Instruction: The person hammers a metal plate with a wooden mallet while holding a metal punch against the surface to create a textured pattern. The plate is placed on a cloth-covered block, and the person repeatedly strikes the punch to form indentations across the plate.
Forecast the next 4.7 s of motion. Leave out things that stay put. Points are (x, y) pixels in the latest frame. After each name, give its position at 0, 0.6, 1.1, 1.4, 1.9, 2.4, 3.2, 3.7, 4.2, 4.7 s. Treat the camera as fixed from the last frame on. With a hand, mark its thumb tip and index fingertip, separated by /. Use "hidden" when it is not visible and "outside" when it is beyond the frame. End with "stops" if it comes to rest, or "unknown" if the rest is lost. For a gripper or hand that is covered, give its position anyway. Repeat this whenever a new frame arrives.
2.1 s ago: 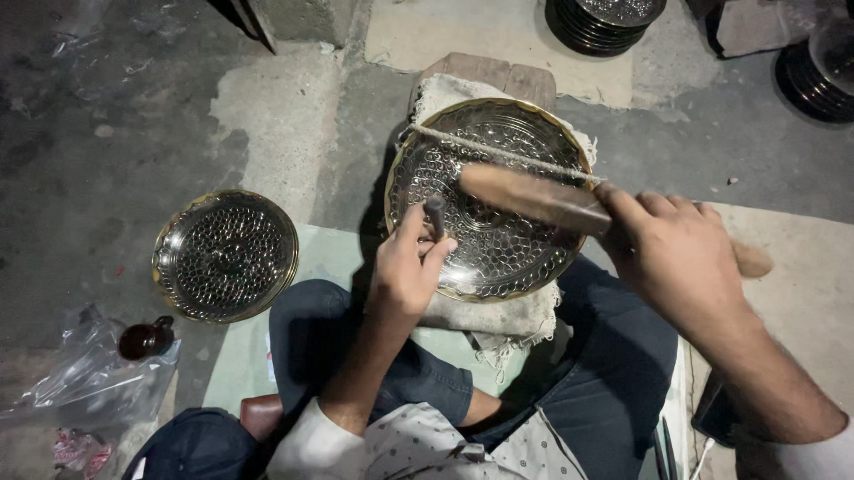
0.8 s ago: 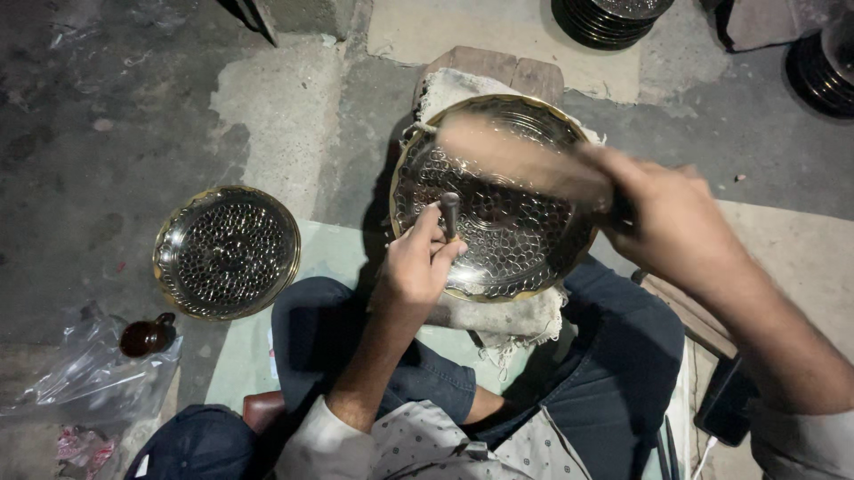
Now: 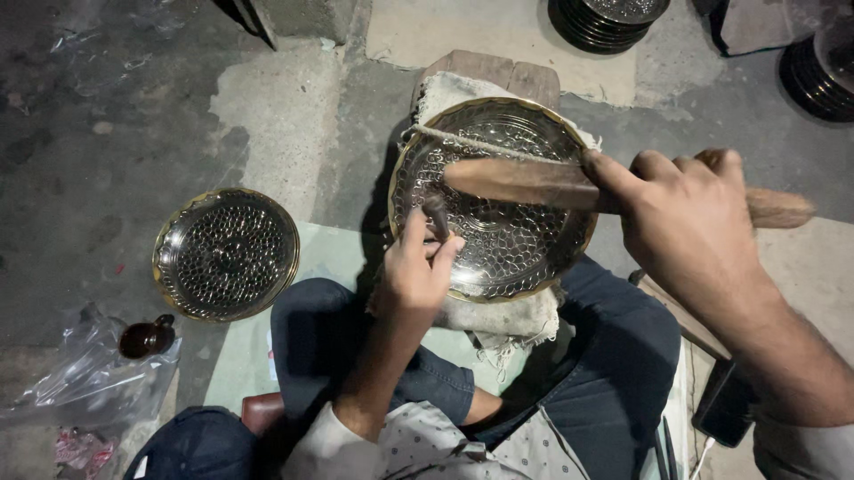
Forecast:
flat wooden mallet: (614, 192) (583, 168) (585, 189) (598, 201) (593, 192) (628, 193) (595, 184) (593, 187) (594, 176) (623, 204)
metal punch: (439, 224) (447, 227) (450, 227) (451, 231) (453, 227) (453, 233) (455, 230) (457, 229) (459, 228) (448, 228)
left hand: (458, 240)/(428, 205) (464, 250)/(440, 212) (465, 250)/(446, 209) (466, 250)/(446, 211) (465, 250)/(450, 212) (474, 253)/(448, 216) (473, 253)/(448, 218) (473, 253)/(449, 210) (471, 251)/(453, 212) (468, 246)/(443, 214)
right hand: (633, 195)/(594, 160) (582, 204)/(572, 124) (589, 203)/(568, 152) (611, 205)/(575, 170) (602, 197)/(574, 153) (656, 188)/(595, 157) (594, 190)/(576, 148) (605, 201)/(579, 156) (589, 210)/(575, 141) (652, 206)/(604, 170)

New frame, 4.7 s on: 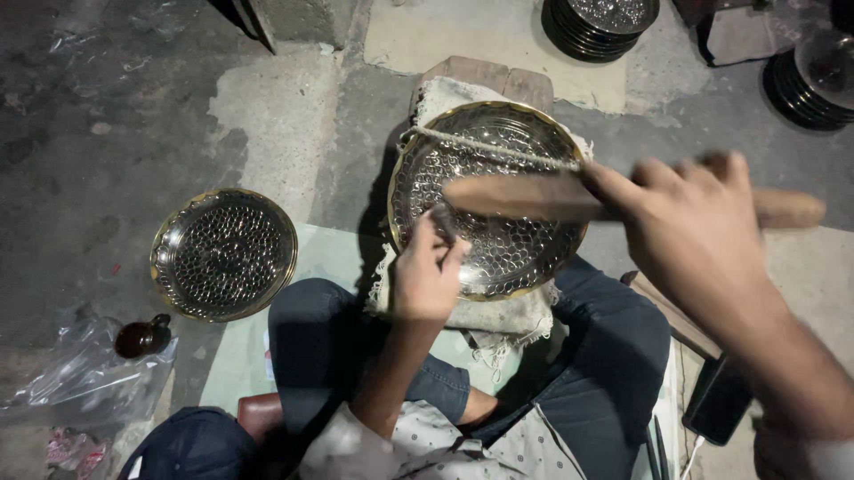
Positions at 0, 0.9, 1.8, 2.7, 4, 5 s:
flat wooden mallet: (614, 201) (496, 425) (496, 425) (641, 404) (586, 162) (568, 194)
metal punch: (444, 228) (385, 194) (357, 205) (427, 214) (443, 223) (446, 221)
thin pale rope: (500, 151) (511, 150) (490, 193) stops
left hand: (464, 246)/(439, 215) (399, 184)/(392, 165) (370, 199)/(352, 179) (446, 244)/(429, 207) (458, 243)/(440, 218) (457, 241)/(443, 209)
right hand: (642, 206)/(596, 171) (565, 225)/(606, 177) (612, 280)/(640, 257) (646, 434)/(652, 390) (601, 206)/(601, 149) (593, 219)/(560, 154)

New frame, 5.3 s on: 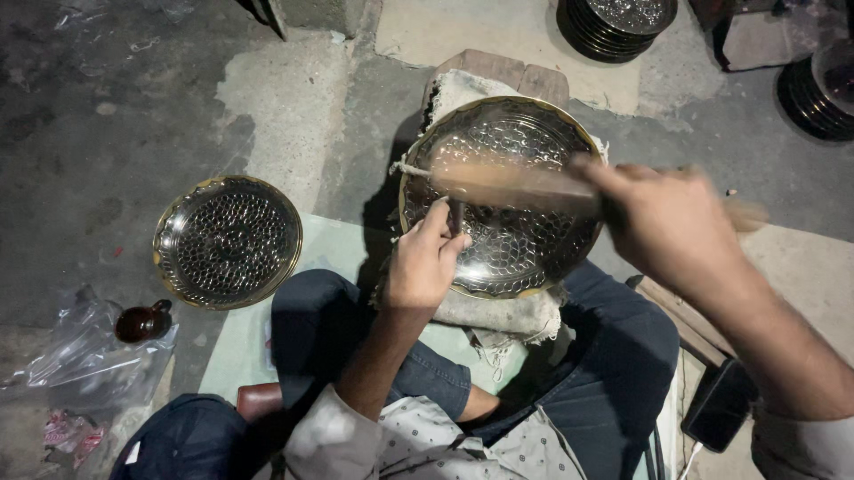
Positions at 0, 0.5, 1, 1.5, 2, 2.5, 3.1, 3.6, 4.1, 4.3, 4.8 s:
flat wooden mallet: (590, 196) (602, 197) (629, 220) (622, 211) (599, 216) (597, 219) (621, 220) (638, 246) (618, 235) (613, 234) (622, 237)
metal punch: (455, 219) (453, 222) (478, 220) (475, 212) (475, 213) (476, 217) (476, 213) (502, 216) stops
left hand: (465, 237)/(453, 205) (466, 247)/(450, 222) (482, 244)/(480, 195) (479, 240)/(472, 192) (481, 237)/(475, 197) (480, 239)/(477, 201) (479, 241)/(478, 202) (495, 244)/(507, 199) (488, 240)/(500, 198) stops
right hand: (594, 212)/(578, 159) (606, 213)/(591, 151) (640, 233)/(634, 197) (616, 244)/(619, 175) (597, 242)/(598, 175) (600, 244)/(598, 180) (619, 244)/(622, 186) (640, 275)/(644, 214) (623, 272)/(627, 213) (614, 267)/(623, 210) (610, 273)/(626, 202)

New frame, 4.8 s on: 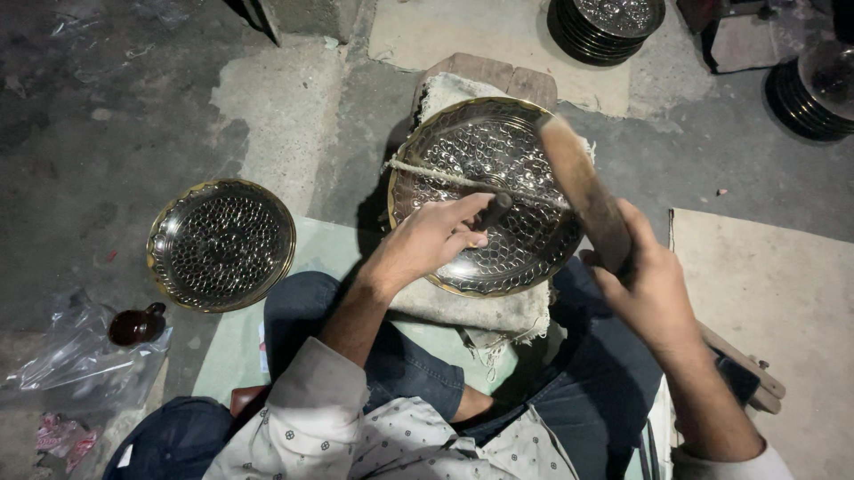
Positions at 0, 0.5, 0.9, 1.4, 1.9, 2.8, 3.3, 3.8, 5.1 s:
flat wooden mallet: (608, 235) (603, 239) (617, 242) (642, 250) (641, 301) (625, 261) (624, 266) (655, 270) (657, 281)
metal punch: (491, 213) (493, 214) (493, 216) (493, 215) (503, 211) (520, 218) (519, 218) (524, 220) (506, 228)
left hand: (481, 239)/(490, 198) (486, 239)/(493, 202) (484, 241)/(499, 200) (483, 244)/(497, 198) (493, 240)/(512, 188) (501, 246)/(523, 206) (502, 243)/(521, 207) (501, 245)/(525, 205) (489, 259)/(509, 216)
right hand: (600, 271)/(613, 201) (600, 272)/(616, 205) (598, 272)/(620, 207) (623, 286)/(640, 218) (633, 331)/(651, 266) (615, 292)/(643, 230) (613, 294)/(638, 236) (625, 308)/(652, 246) (616, 305)/(657, 264)

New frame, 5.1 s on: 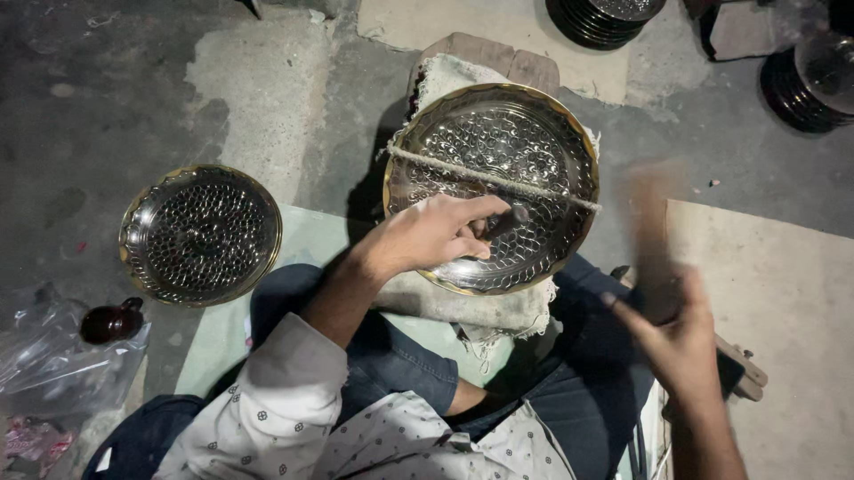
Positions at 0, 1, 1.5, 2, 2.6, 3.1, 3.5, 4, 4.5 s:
flat wooden mallet: (655, 277) (600, 250) (610, 247) (640, 262) (610, 346) (618, 342) (624, 347) (606, 350) (629, 359)
metal punch: (504, 223) (499, 219) (504, 220) (505, 220) (519, 255) (524, 255) (528, 256) (527, 260) (528, 264)
left hand: (486, 254)/(508, 210) (484, 246)/(499, 212) (485, 246)/(507, 205) (482, 251)/(503, 207) (485, 270)/(521, 243) (492, 276)/(528, 245) stops
right hand: (613, 301)/(655, 260) (595, 281)/(613, 227) (594, 287)/(609, 238) (617, 289)/(637, 237) (574, 367)/(609, 327) (578, 358)/(622, 316) (584, 368)/(628, 318) (583, 367)/(629, 322) (581, 375)/(625, 331)

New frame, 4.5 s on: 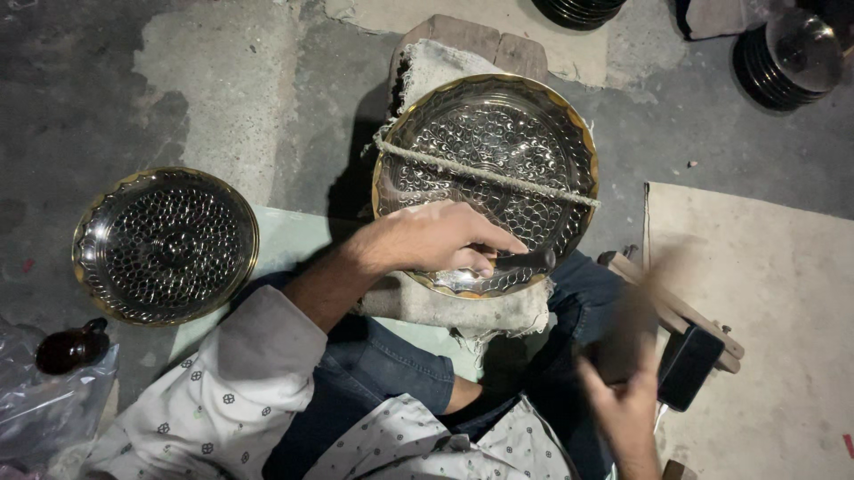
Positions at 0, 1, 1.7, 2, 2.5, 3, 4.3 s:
flat wooden mallet: (623, 347) (604, 362) (582, 254) (595, 239) (591, 246) (581, 258) (672, 226)
metal punch: (524, 261) (489, 227) (466, 214) (476, 216) (477, 217) (476, 219) (481, 209)
left hand: (486, 274)/(525, 247) (470, 254)/(489, 209) (461, 250)/(475, 201) (460, 250)/(467, 209) (461, 250)/(478, 207) (461, 248)/(477, 209) (478, 239)/(481, 194)
right hand: (576, 365)/(618, 320) (574, 382)/(608, 332) (579, 281)/(598, 214) (583, 287)/(590, 217) (575, 285)/(598, 217) (583, 295)/(603, 227) (627, 268)/(669, 204)

